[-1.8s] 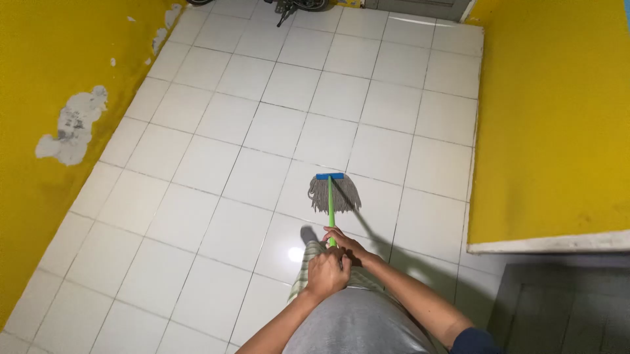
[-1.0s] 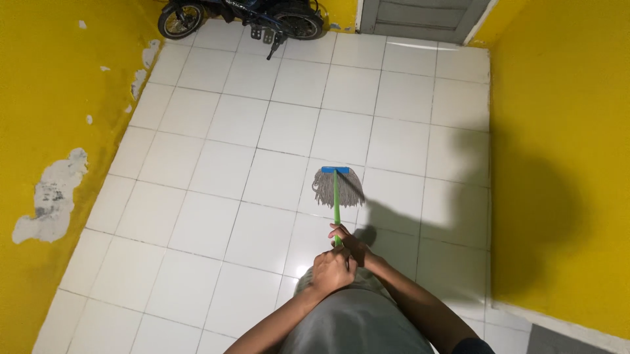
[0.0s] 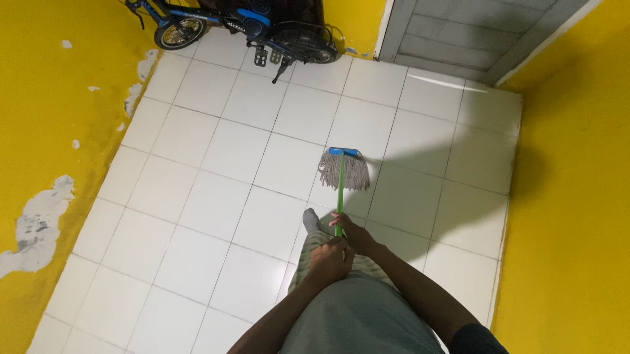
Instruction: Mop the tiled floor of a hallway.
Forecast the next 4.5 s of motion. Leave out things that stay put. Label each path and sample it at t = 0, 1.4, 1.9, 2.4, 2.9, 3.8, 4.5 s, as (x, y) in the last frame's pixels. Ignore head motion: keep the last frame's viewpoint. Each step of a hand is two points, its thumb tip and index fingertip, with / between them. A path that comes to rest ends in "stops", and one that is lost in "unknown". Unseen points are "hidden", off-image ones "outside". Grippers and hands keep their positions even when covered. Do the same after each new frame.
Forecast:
string mop with green handle and blue clamp: (343, 162) (351, 49) (402, 19) (416, 42) (346, 59) (279, 58) (370, 101)
left hand: (350, 249)/(344, 249) (335, 105)/(333, 106) (388, 82)/(389, 80) (377, 67)/(376, 71) (307, 55)/(303, 65) (289, 75)/(285, 83) (312, 130)/(306, 133)
right hand: (338, 236)/(331, 223) (328, 116)/(333, 113) (381, 75)/(385, 75) (378, 82)/(382, 70) (306, 98)/(316, 77) (280, 109)/(281, 108) (323, 131)/(327, 136)

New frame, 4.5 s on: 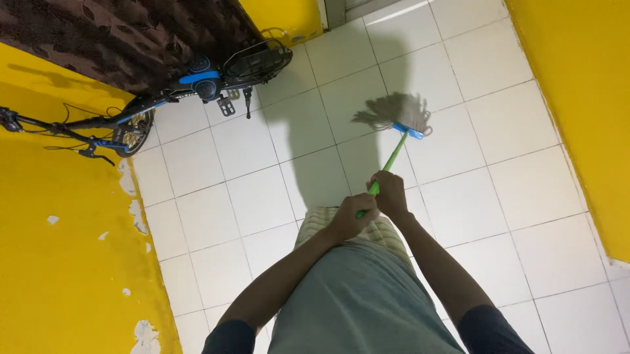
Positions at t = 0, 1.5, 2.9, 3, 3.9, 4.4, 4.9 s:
string mop with green handle and blue clamp: (407, 132) (306, 213) (290, 274) (273, 285) (376, 275) (452, 262) (418, 320)
left hand: (377, 212)/(370, 216) (358, 252)/(359, 252) (340, 327)/(339, 334) (333, 334)/(335, 336) (432, 351)/(433, 349) outside outside
right hand: (367, 184)/(374, 186) (328, 233)/(334, 230) (304, 302)/(304, 293) (299, 314)/(296, 306) (381, 272)/(385, 270) (420, 294)/(426, 294) (381, 325)/(378, 315)

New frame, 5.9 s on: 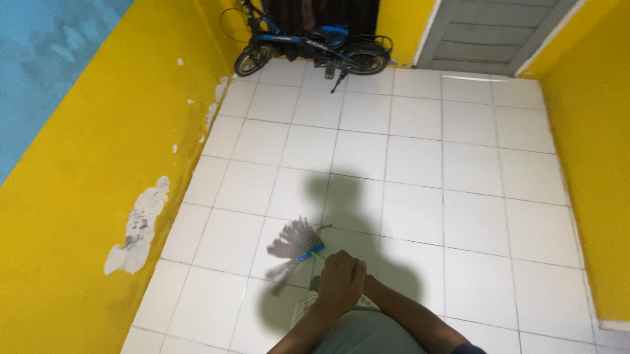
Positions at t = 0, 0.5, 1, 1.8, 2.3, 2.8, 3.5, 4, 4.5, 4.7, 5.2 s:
string mop with green handle and blue clamp: (310, 252) (401, 255) (429, 297) (270, 312) (295, 331) outside outside outside outside outside outside
left hand: (362, 264)/(358, 271) (418, 326)/(412, 326) (381, 334)/(371, 341) outside outside outside outside outside outside outside outside
right hand: (331, 266)/(335, 267) (385, 286)/(391, 292) (378, 305)/(383, 314) (278, 336)/(279, 338) (322, 315)/(320, 319) outside outside outside outside outside outside

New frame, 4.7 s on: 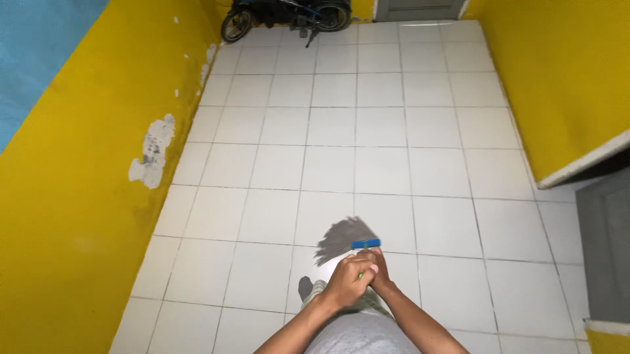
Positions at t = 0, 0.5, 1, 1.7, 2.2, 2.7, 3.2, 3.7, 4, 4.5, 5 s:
string mop with green handle and blue clamp: (363, 244) (429, 267) (360, 296) (274, 323) (369, 336) outside outside outside outside outside outside
left hand: (373, 269)/(365, 278) (389, 293)/(379, 306) (355, 324)/(344, 334) outside outside outside outside outside outside outside outside
right hand: (353, 264)/(356, 266) (387, 288)/(390, 282) (340, 311)/(339, 302) (297, 335)/(301, 337) (361, 352)/(366, 353) outside outside outside outside outside outside

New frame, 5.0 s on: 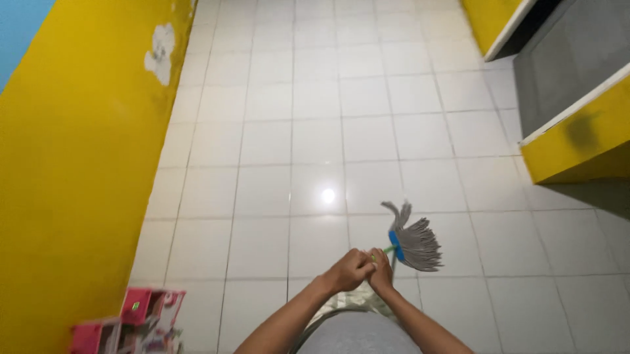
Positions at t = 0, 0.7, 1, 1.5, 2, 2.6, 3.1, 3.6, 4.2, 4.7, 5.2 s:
string mop with green handle and blue clamp: (398, 246) (275, 243) (315, 255) (450, 240) (443, 262) (314, 292) (372, 289) (465, 237) (484, 203) (473, 170) (441, 122)
left hand: (373, 268)/(361, 273) (327, 278)/(321, 293) (364, 284)/(361, 293) (471, 314)/(463, 315) (434, 304)/(427, 319) (399, 336)/(390, 343) (404, 315)/(400, 322) (467, 313)/(472, 304) (535, 279)/(523, 269) (529, 227)/(516, 225) (477, 183)/(471, 182)
right hand: (363, 255)/(369, 258) (288, 277)/(294, 271) (328, 280)/(328, 274) (429, 274)/(430, 265) (402, 295)/(410, 270) (337, 324)/(337, 312) (365, 300)/(368, 303) (430, 271)/(422, 262) (462, 250)/(464, 244) (467, 209)/(469, 209) (433, 174)/(433, 171)

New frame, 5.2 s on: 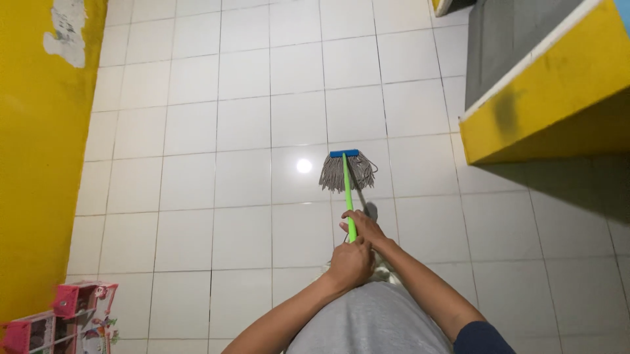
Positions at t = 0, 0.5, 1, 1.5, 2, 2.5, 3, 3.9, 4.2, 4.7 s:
string mop with green handle and blue clamp: (345, 165) (339, 105) (330, 45) outside outside outside outside outside outside outside
left hand: (371, 256)/(365, 253) (367, 164)/(364, 163) (364, 97)/(361, 97) (334, 33)/(333, 32) outside outside outside outside outside outside
right hand: (341, 225)/(345, 218) (337, 158)/(338, 154) (336, 102)/(336, 99) (317, 41)/(318, 42) outside outside outside outside outside outside

